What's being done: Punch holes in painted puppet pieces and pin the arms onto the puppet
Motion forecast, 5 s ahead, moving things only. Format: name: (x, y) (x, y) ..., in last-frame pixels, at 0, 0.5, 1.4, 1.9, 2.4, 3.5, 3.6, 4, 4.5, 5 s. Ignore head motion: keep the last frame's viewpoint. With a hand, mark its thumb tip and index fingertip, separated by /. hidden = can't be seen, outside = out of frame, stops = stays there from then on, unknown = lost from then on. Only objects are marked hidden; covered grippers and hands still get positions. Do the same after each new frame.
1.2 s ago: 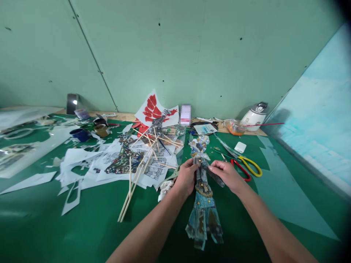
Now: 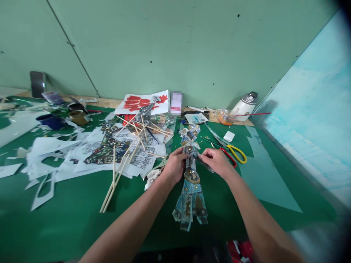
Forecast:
dark narrow puppet arm piece: (204, 163) (204, 162) (210, 155) (208, 155) (205, 155) (204, 154) (204, 154) (208, 149) (199, 158) (202, 155)
right hand: (199, 155)/(204, 161) (199, 155)/(204, 161) (206, 150)/(208, 153) (206, 148)/(206, 152) (204, 150)/(205, 155) (203, 152)/(203, 155) (203, 152)/(204, 155) (208, 147)/(209, 149) (200, 159)/(201, 161) (202, 155)/(204, 157)

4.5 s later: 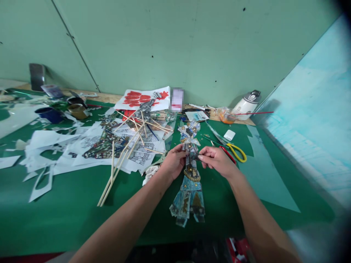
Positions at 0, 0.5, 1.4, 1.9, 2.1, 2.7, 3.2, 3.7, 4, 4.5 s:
dark narrow puppet arm piece: (199, 156) (201, 153) (202, 148) (200, 152) (200, 152) (201, 151) (207, 148) (200, 151) stops
right hand: (199, 156)/(200, 158) (201, 152)/(203, 154) (204, 148)/(206, 151) (202, 151)/(204, 153) (202, 152)/(203, 154) (202, 151)/(202, 153) (208, 146)/(208, 139) (198, 149)/(198, 153) (198, 149)/(201, 152) (200, 149)/(202, 152)

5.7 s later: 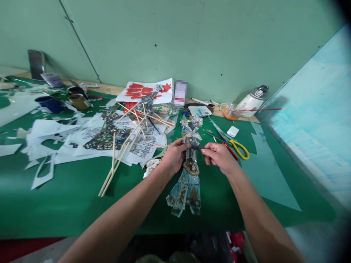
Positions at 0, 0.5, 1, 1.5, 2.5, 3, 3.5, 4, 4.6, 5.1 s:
left hand: (193, 145)/(190, 141) (187, 143)/(187, 142) (186, 143)/(186, 141) (185, 141)/(188, 141) (188, 143)/(189, 140) (192, 144)/(191, 141) (192, 145)/(190, 141) (193, 149)/(190, 141) (195, 146)/(192, 141) (194, 150)/(191, 141)

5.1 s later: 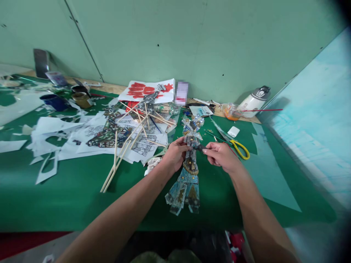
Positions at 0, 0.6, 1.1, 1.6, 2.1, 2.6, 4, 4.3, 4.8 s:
dark narrow puppet arm piece: (200, 148) (200, 148) (201, 147) (200, 148) (205, 151) (203, 148) (204, 153) (204, 154) (199, 154)
blue-banded puppet sleeve piece: hidden hidden hidden hidden (215, 148) (215, 148) (218, 145) (219, 141) (223, 138)
left hand: (195, 149)/(192, 140) (196, 147)/(193, 141) (196, 147)/(193, 142) (196, 147)/(192, 141) (195, 146)/(191, 140) (191, 143)/(186, 138) (194, 147)/(191, 141) (194, 147)/(191, 137) (189, 147)/(181, 128)
right hand: (203, 151)/(207, 154) (203, 150)/(208, 154) (204, 149)/(208, 153) (203, 150)/(207, 154) (219, 137)/(219, 142) (219, 141)/(220, 144) (219, 137)/(223, 129) (221, 135)/(224, 131) (226, 128)/(227, 124)

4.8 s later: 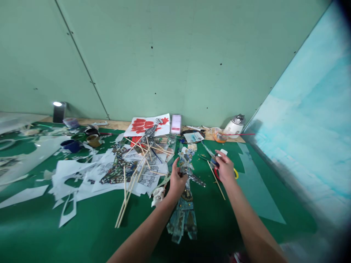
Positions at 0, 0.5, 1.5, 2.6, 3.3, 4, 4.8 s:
blue-banded puppet sleeve piece: (214, 164) (203, 158) (202, 190) (210, 184) (206, 174) stops
left hand: (188, 175)/(179, 158) (186, 177)/(193, 175) (185, 175)/(187, 171) (190, 182)/(182, 161) (191, 181)/(187, 172) stops
right hand: (215, 156)/(216, 151) (204, 155)/(204, 153) (206, 192)/(205, 182) (213, 185)/(216, 175) (195, 180)/(197, 186) (198, 179)/(201, 182) (198, 179)/(200, 183)

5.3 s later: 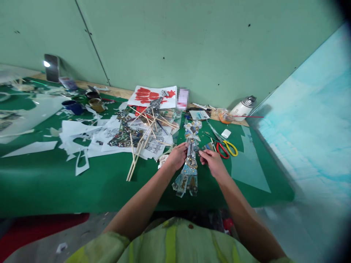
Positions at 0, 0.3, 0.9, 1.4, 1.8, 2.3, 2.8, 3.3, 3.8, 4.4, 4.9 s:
dark narrow puppet arm piece: (197, 150) (197, 149) (196, 150) (200, 154) (199, 155) (200, 155) (199, 156) stops

